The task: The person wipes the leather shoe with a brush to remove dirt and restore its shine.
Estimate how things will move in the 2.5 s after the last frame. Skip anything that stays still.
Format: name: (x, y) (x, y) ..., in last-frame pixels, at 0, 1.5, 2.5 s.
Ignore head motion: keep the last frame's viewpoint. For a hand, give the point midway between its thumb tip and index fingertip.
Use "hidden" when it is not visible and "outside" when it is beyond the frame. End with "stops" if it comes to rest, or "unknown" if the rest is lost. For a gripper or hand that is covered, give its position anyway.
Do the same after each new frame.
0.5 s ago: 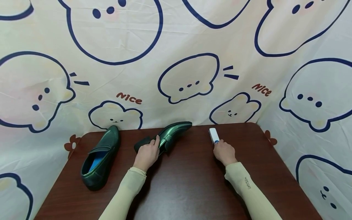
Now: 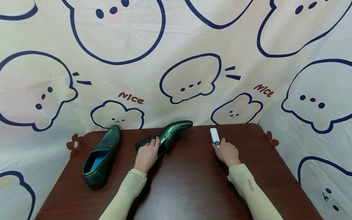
dark green leather loafer: (166, 137) (144, 152) (127, 154)
left hand: (153, 143) (131, 151) (123, 171)
right hand: (215, 145) (149, 152) (132, 156)

